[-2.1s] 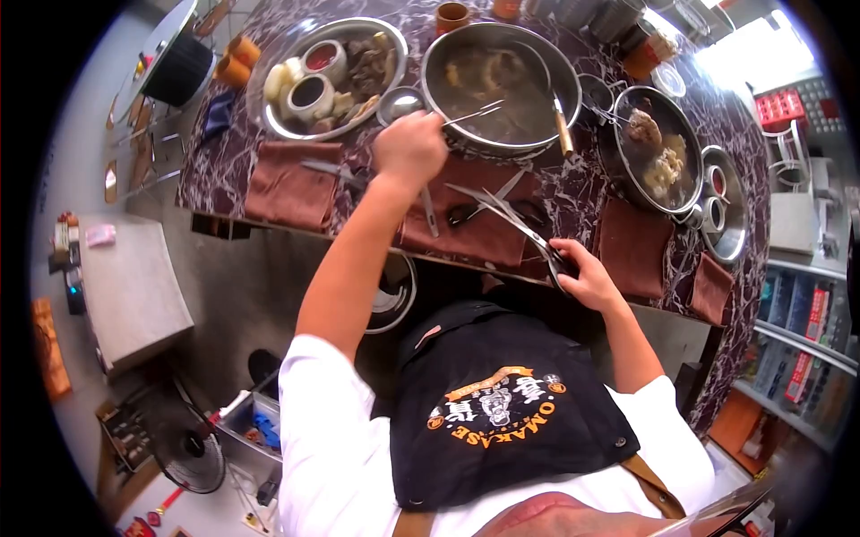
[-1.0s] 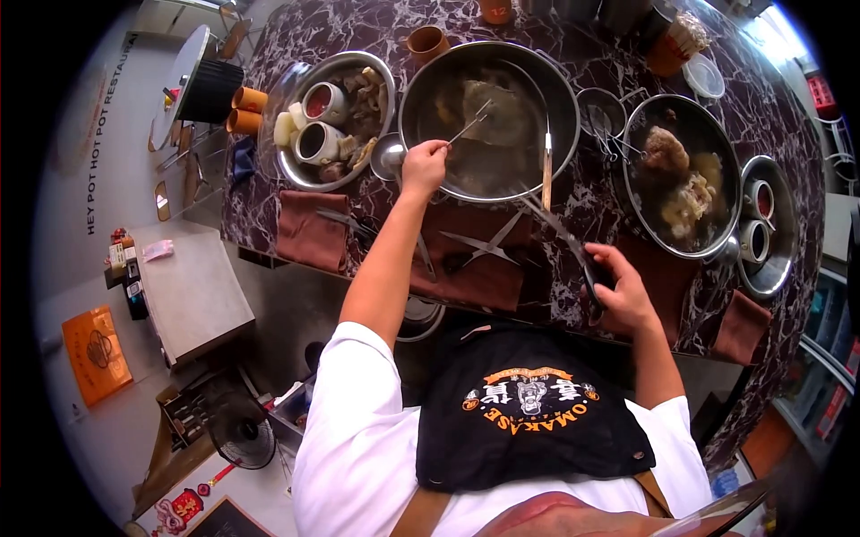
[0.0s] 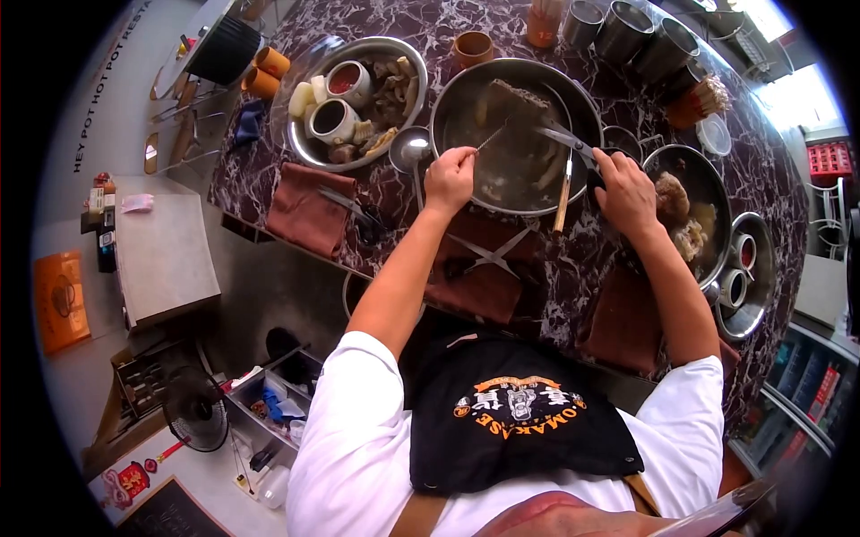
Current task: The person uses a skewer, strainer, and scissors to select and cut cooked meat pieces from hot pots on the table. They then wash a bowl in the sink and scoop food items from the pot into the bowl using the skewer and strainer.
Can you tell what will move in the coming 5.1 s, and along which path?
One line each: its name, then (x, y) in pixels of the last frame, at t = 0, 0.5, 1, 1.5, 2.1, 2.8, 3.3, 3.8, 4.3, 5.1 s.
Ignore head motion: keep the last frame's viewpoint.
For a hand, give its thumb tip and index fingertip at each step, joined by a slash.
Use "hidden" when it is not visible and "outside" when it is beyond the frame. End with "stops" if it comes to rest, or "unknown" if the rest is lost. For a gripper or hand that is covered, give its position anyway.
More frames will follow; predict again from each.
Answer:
two-pronged metal skewer: (489, 138) (443, 149) (312, 317) (336, 346) (358, 370) (489, 153) (540, 137) (515, 113) (710, 163) (776, 257)
black-handled scissors: (580, 148) (550, 159) (362, 298) (403, 325) (524, 270) (565, 264) stops
wire strainer with wooden handle: (568, 145) (568, 145) (568, 145) (568, 145) (568, 145) (569, 154) (580, 153) (585, 164) (568, 194) (568, 194)
broad ragged slab of meat: (517, 107) (461, 125) (315, 297) hidden hidden hidden hidden hidden hidden hidden
long pale piece of intestine: hidden hidden hidden hidden hidden (562, 146) (562, 146) (541, 89) (744, 166) (775, 303)
left hand: (472, 153)/(473, 149) (427, 170)/(432, 163) (307, 337)/(309, 331) (386, 312)/(387, 311) (365, 379)/(363, 383) (454, 171)/(457, 168) (531, 143)/(534, 143) (497, 136)/(504, 135) (685, 177)/(689, 176) (767, 256)/(767, 260)
right hand: (602, 189)/(597, 151) (566, 215)/(562, 173) (375, 323)/(354, 307) (416, 348)/(397, 326) (534, 303)/(533, 279) (560, 211)/(576, 204) (569, 218)/(580, 198) (585, 225)/(593, 209) (605, 298)/(606, 276) (652, 378)/(651, 366)

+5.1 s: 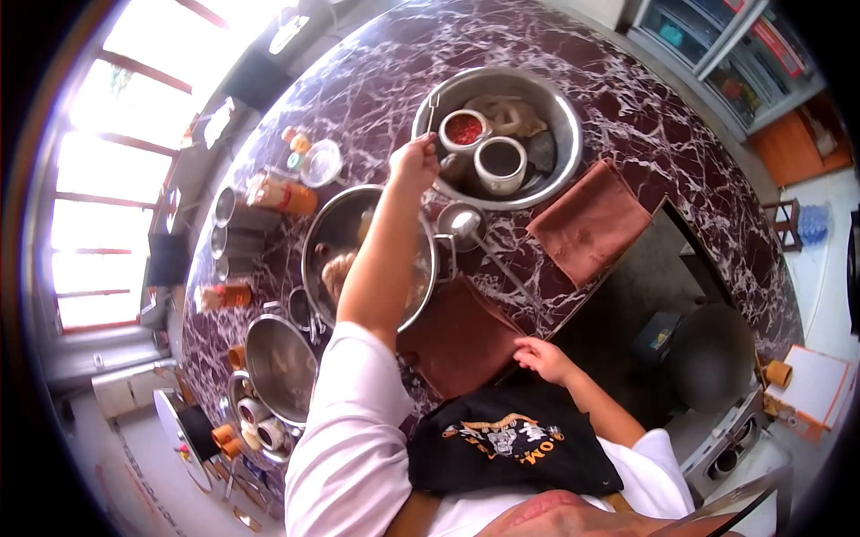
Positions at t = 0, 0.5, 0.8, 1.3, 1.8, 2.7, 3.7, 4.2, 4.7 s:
two-pronged metal skewer: (431, 117) (259, 418) (293, 418) (296, 369) (294, 391) (239, 415) (275, 429) (340, 528) (508, 532)
wire strainer with wooden handle: (314, 377) (314, 377) (302, 372) (288, 373) (283, 374) (264, 371) (293, 417) (284, 489) (376, 507)
curled stringy piece of offal: hidden (316, 356) (316, 356) (316, 356) (308, 364) (253, 381) (274, 408) (271, 481) (375, 506)
left hand: (427, 135)/(432, 135) (278, 440)/(277, 435) (294, 436)/(296, 430) (301, 387)/(303, 380) (294, 404)/(298, 398) (250, 430)/(250, 424) (280, 441)/(282, 436) (355, 534)/(354, 531) (518, 532)/(521, 530)
right hand: (519, 355)/(514, 343) (320, 398)/(326, 370) (308, 409)/(310, 381) (312, 418)/(302, 391) (311, 417)/(299, 391) (301, 411)/(280, 392) (312, 424)/(306, 406) (321, 509)/(303, 492) (399, 508)/(393, 509)

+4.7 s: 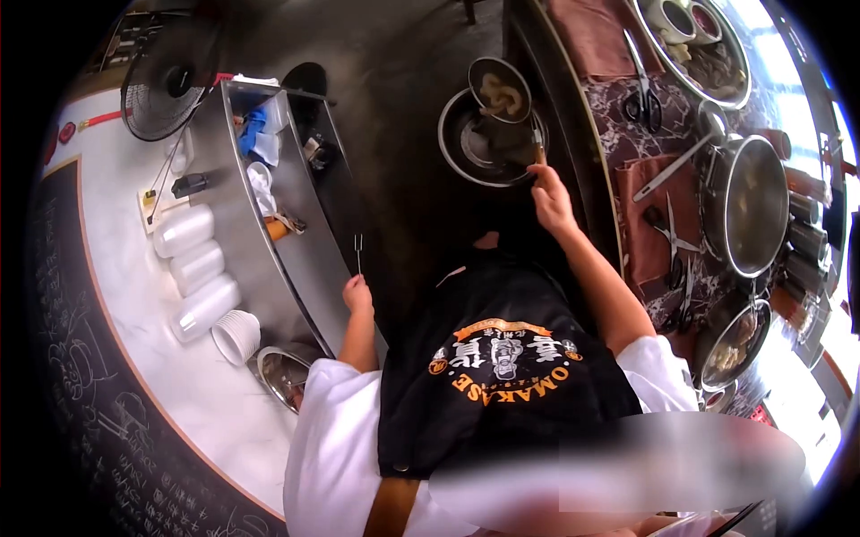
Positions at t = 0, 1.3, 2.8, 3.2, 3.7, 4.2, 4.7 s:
two-pronged metal skewer: (359, 255) (485, 151) (641, 85) (613, 98) (677, 131) (756, 193) (758, 188)
wire strainer with wooden handle: (520, 115) (772, 218) (774, 263) (794, 252) (772, 243) (778, 250) (792, 264)
small dark chunk of meat: hidden hidden hidden hidden hidden (765, 218) (773, 201)
left hand: (360, 274)/(361, 275) (480, 172)/(480, 173) (625, 96)/(624, 94) (599, 109)/(598, 108) (666, 133)/(663, 129) (749, 177)/(745, 174) (749, 183)/(747, 184)
right hand: (537, 190)/(530, 171) (756, 271)/(768, 250) (762, 320)/(764, 304) (771, 299)/(783, 287) (764, 292)/(765, 278) (764, 313)/(767, 297) (763, 324)/(768, 313)

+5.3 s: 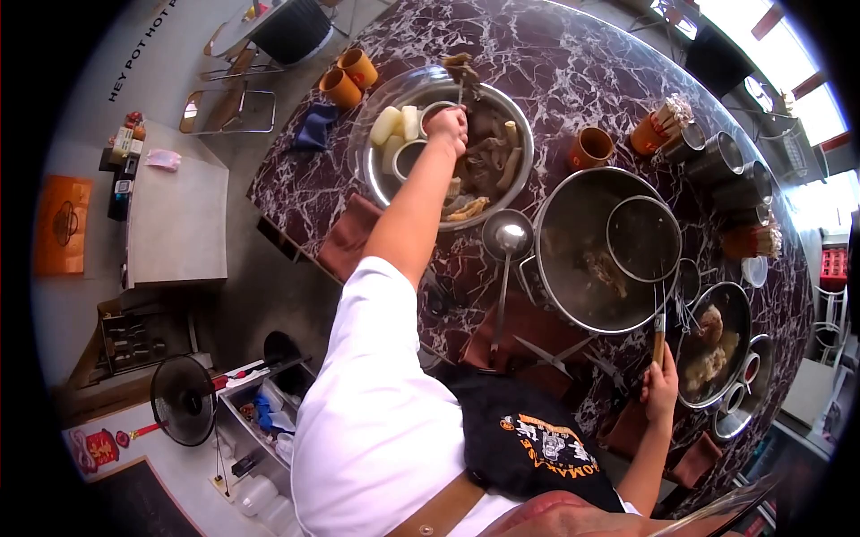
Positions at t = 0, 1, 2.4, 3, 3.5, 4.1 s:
two-pronged metal skewer: (461, 89) (430, 285) (559, 277) (586, 264) (613, 264) (751, 332)
wire strainer with wooden handle: (656, 271) (617, 221) (629, 237) (649, 253) (642, 267) (609, 282)
flat sheet of tripe: hidden hidden hidden (599, 258) (637, 264) (765, 326)
left hand: (462, 114)/(463, 107) (424, 313)/(429, 308) (534, 277)/(533, 274) (568, 264)/(565, 259) (589, 281)/(593, 277) (728, 347)/(732, 341)
right hand: (655, 362)/(663, 341) (656, 296)/(656, 270) (671, 294)/(662, 283) (683, 321)/(676, 309) (667, 350)/(665, 330) (642, 428)/(640, 404)

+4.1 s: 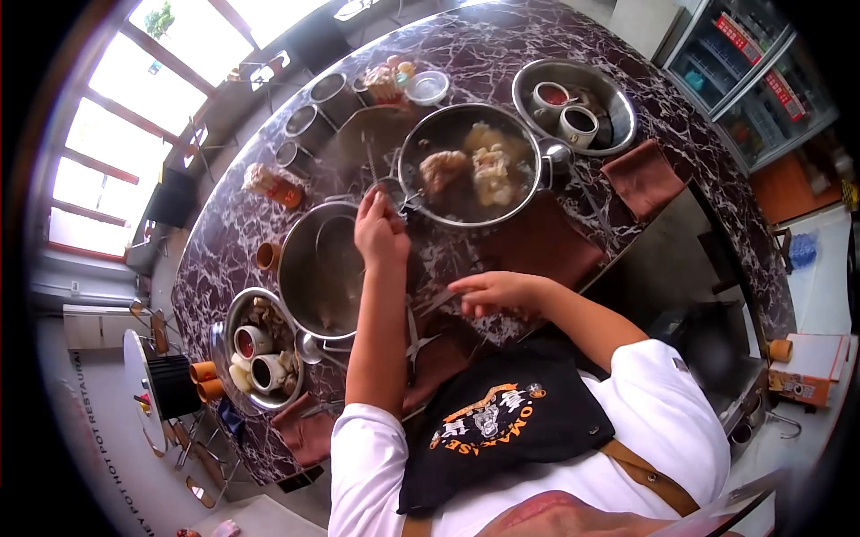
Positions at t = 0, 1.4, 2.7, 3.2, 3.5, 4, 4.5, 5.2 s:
two-pronged metal skewer: (371, 161) (556, 61) (308, 388) (332, 389) (328, 370) (332, 364) (319, 338) (319, 306)
wire strainer with wooden handle: (352, 275) (352, 275) (331, 244) (332, 271) (339, 281) (365, 265) (364, 260) (369, 276)
rounded flat slice of tripe: hidden hidden hidden hidden hidden (349, 311) (333, 302) (317, 290)
left hand: (379, 193)/(380, 185) (565, 73)/(569, 72) (324, 405)/(322, 399) (346, 408)/(345, 404) (343, 395)/(341, 390) (340, 390)/(339, 386) (314, 356)/(318, 352) (328, 325)/(329, 319)
right hand: (465, 299)/(452, 289) (669, 243)/(660, 246) (382, 246)/(368, 234) (389, 264)/(359, 260) (372, 267)/(355, 265) (389, 237)/(380, 241) (412, 240)/(394, 235) (435, 276)/(422, 265)

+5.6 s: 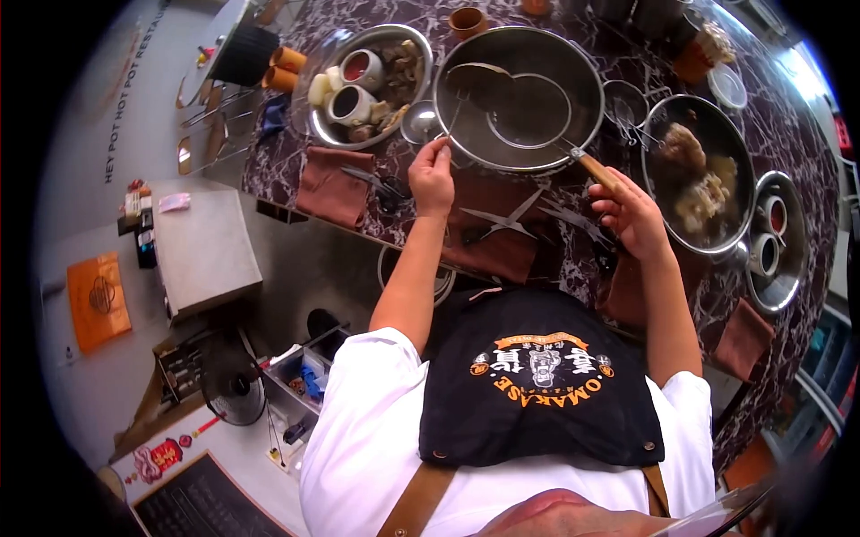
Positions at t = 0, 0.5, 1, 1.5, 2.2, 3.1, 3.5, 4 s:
two-pronged metal skewer: (456, 114) (431, 165) (410, 179) (404, 168) (430, 154) (421, 167) (437, 177) (489, 172)
black-handled scissors: (508, 223) (508, 223) (508, 223) (508, 223) (519, 247) (553, 218) (524, 185) (615, 205)
rounded flat slice of tripe: (478, 87) (452, 136) (427, 150) (426, 143) (452, 132) (447, 141) (473, 148) (546, 145)
left hand: (445, 148)/(448, 141) (423, 195)/(427, 186) (403, 205)/(407, 197) (394, 195)/(401, 187) (413, 180)/(420, 170) (407, 194)/(414, 186) (421, 199)/(429, 193) (456, 198)/(465, 188)
right hand: (614, 187)/(602, 171) (549, 245)/(553, 236) (535, 244)/(537, 237) (533, 243)/(538, 238) (523, 254)/(533, 248) (545, 272)/(562, 240) (552, 241)/(567, 201) (624, 267)/(651, 229)

